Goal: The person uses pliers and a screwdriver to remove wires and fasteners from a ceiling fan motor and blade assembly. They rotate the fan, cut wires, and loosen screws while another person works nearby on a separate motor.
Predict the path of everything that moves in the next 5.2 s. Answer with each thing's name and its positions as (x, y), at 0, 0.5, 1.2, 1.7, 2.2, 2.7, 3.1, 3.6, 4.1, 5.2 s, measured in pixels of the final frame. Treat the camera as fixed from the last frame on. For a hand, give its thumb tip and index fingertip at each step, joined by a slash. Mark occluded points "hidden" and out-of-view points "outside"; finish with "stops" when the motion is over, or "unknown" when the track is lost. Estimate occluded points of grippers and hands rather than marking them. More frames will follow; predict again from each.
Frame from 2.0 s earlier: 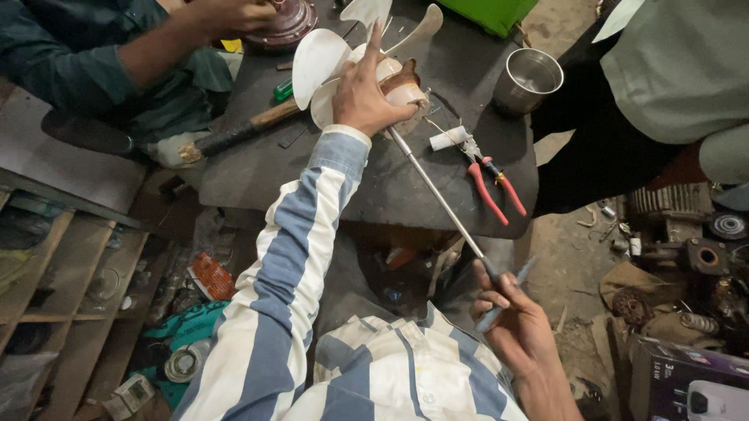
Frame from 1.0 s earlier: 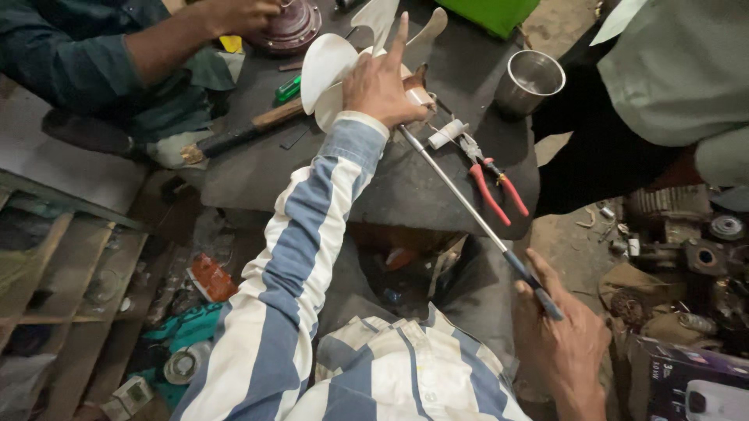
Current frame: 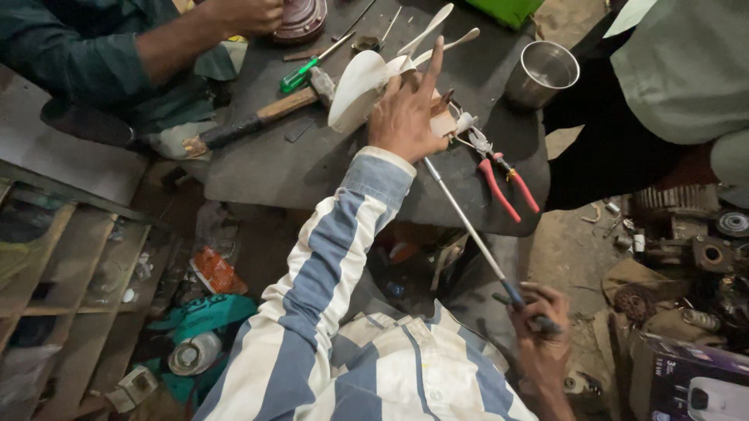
fan motor with white blades: (410, 98) (418, 126) (418, 115) (409, 115) (414, 133) (414, 132) (413, 134) (411, 134) (410, 137) (390, 163)
T-handle socket wrench: (472, 232) (470, 251) (467, 249) (542, 243) (487, 102) (445, 60) (445, 76) stops
red-handled pliers: (497, 170) (497, 170) (497, 170) (497, 170) (497, 170) (497, 170) (495, 159) (480, 215) (460, 209) (400, 231)
left hand: (443, 140)/(435, 40) (438, 179)/(389, 117) (438, 167)/(391, 105) (429, 164)/(386, 93) (423, 185)/(385, 113) (424, 189)/(380, 118) (423, 186)/(384, 120) (419, 149)/(378, 122) (393, 153)/(362, 128) (375, 185)/(362, 161)
right hand: (507, 312)/(519, 322) (505, 318)/(519, 327) (506, 331)/(493, 322) (568, 338)/(573, 344) (516, 153)/(512, 133) (482, 133)/(477, 98) (486, 197)/(505, 158) (481, 234)/(459, 221) (467, 228)/(451, 219) (427, 251)/(425, 224)

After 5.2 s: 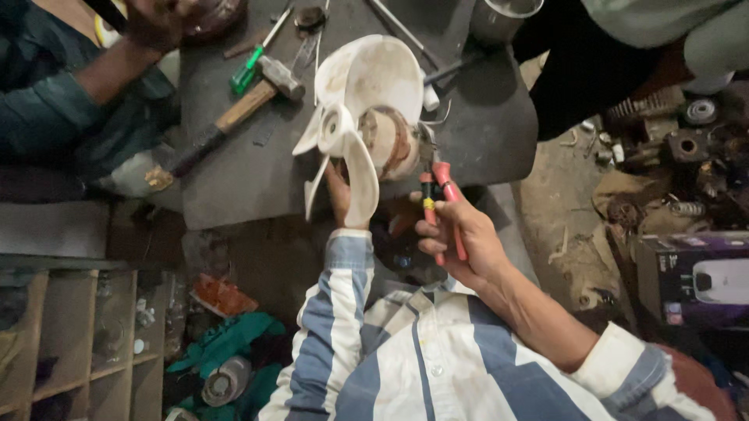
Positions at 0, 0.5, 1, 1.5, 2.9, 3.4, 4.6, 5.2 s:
fan motor with white blades: (372, 136) (369, 134) (386, 134) (372, 129) (365, 123) (374, 123) (395, 116) (392, 92)
red-handled pliers: (437, 194) (445, 204) (465, 186) (472, 166) (408, 178) (402, 189) (518, 167) (578, 30)
left hand: (365, 162)/(343, 141) (354, 160)/(337, 141) (360, 148)/(352, 131) (339, 148)/(329, 134) (369, 160)/(338, 134) (385, 190)/(356, 159) (402, 161)/(356, 132) (393, 118)/(366, 74)
right hand: (443, 211)/(432, 185) (448, 217)/(435, 199) (452, 205)/(435, 198) (456, 198)/(451, 176) (394, 221)/(368, 187) (374, 222)/(369, 199) (472, 233)/(463, 225) (497, 105)/(480, 85)

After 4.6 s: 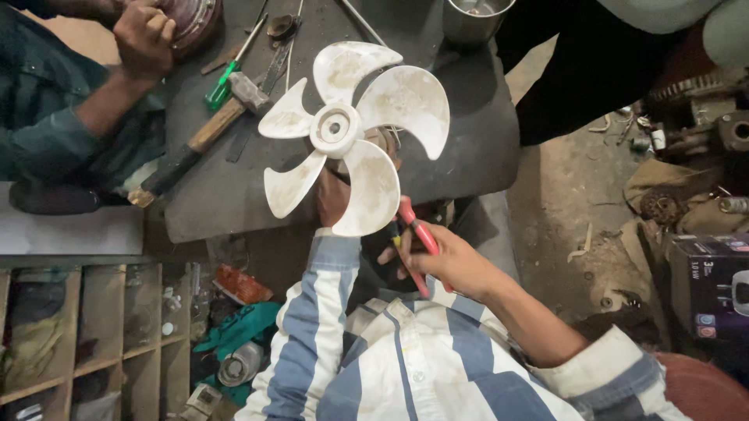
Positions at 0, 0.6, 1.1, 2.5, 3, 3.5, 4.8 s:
fan motor with white blades: (356, 134) (352, 110) (343, 112) (341, 116) (339, 125) (348, 118) (292, 114)
red-handled pliers: (407, 228) (423, 109) (411, 93) (403, 94) (413, 99) (422, 118) (405, 205)
left hand: (365, 179)/(317, 150) (356, 135)/(326, 91) (351, 133)/(334, 87) (351, 133)/(332, 88) (329, 191)/(318, 172) (363, 148)/(304, 108) (312, 114)/(266, 122)
right hand: (416, 267)/(408, 258) (452, 128)/(433, 106) (439, 106)/(423, 88) (437, 101)/(398, 95) (442, 108)/(425, 89) (447, 137)/(446, 108) (431, 251)/(414, 222)

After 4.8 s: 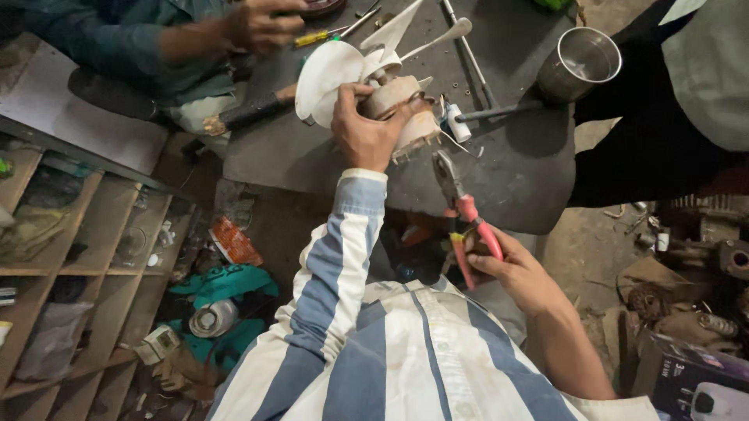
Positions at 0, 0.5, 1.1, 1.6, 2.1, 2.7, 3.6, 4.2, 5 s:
fan motor with white blades: (386, 96) (388, 95) (390, 95) (388, 96) (385, 92) (380, 111) (395, 136) (407, 137) (421, 127)
red-handled pliers: (462, 213) (473, 192) (467, 181) (463, 189) (452, 193) (499, 164) stops
left hand: (415, 102)/(370, 94) (422, 96)/(381, 83) (427, 94)/(389, 79) (427, 97)/(391, 76) (420, 94)/(385, 75) (353, 70)/(349, 77) (357, 117)/(371, 111) (371, 118)/(387, 116) (382, 116)/(395, 112)
right hand: (474, 262)/(465, 231) (484, 237)/(487, 203) (476, 231)/(480, 193) (478, 231)/(473, 212) (471, 236)/(458, 222) (504, 197)/(512, 174) (504, 191)/(508, 164) stops

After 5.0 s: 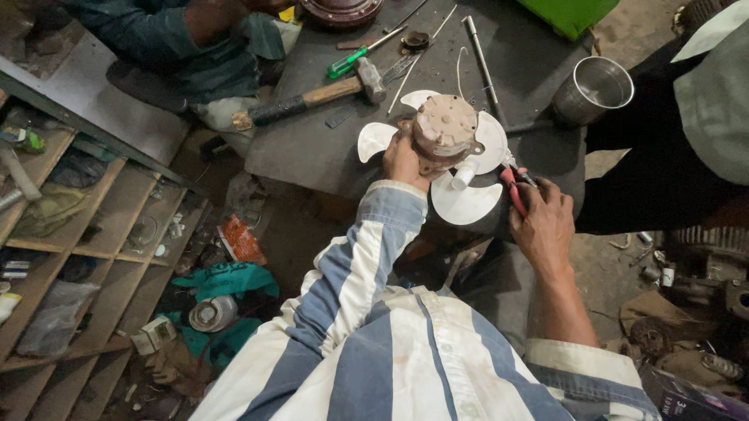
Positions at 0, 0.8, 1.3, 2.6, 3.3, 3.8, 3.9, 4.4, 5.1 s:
red-handled pliers: (514, 180) (548, 205) (541, 213) (532, 223) (531, 235) (536, 240) (537, 252) (528, 284) (509, 269)
green-handled screwdriver: (364, 51) (364, 51) (376, 27) (449, 166) (470, 168) (466, 177) (461, 178) (467, 181) (459, 158)
left hand: (403, 126)/(415, 124) (407, 143)/(414, 140) (359, 65)/(356, 46) (517, 244)/(543, 231) (529, 244)/(542, 232) (509, 256)/(487, 241) (499, 257)/(480, 244) (495, 258)/(481, 244) (484, 209)/(472, 207)
right hand: (515, 205)/(520, 183) (546, 243)/(560, 215) (532, 251)/(548, 228) (520, 260)/(539, 241) (521, 269)/(538, 248) (526, 277)/(557, 239) (524, 284)/(547, 248) (507, 287)/(533, 274) (490, 284)/(520, 264)

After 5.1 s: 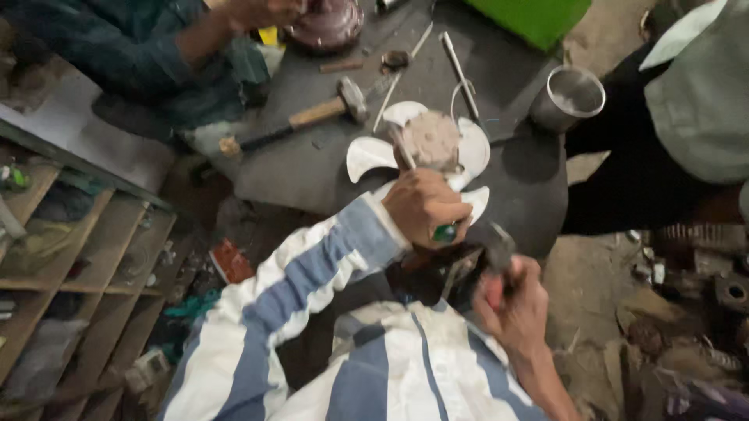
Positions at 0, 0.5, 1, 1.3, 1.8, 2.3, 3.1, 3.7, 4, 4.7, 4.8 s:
fan motor with white blades: (427, 149) (427, 149) (426, 144) (422, 143) (439, 129) (448, 134) stops
red-handled pliers: (496, 275) (508, 239) (477, 171) (486, 136) (488, 77) (556, 196) (540, 291) (590, 232) (633, 245) (600, 249) (602, 257)
green-handled screwdriver: (420, 182) (403, 195) (411, 205) (409, 209) (475, 171) (472, 198) (524, 170) (524, 155) (523, 158) (532, 180) (537, 176)
left hand: (465, 218)/(454, 217) (454, 208)/(451, 196) (437, 201)/(427, 186) (450, 207)/(441, 185) (498, 177)/(488, 156) (541, 204)/(550, 188) (605, 192)/(599, 184) (594, 165)/(584, 158) (587, 159)/(577, 162) (601, 195)/(602, 192) (610, 186)/(602, 185)
right hand: (479, 290)/(506, 269) (482, 258)/(504, 235) (455, 195)/(467, 170) (465, 165)/(478, 148) (474, 103)/(475, 84) (535, 218)/(540, 188) (522, 307)/(530, 289) (559, 244)/(577, 215) (595, 257)/(615, 242) (569, 268)/(584, 247) (568, 272)/(582, 250)

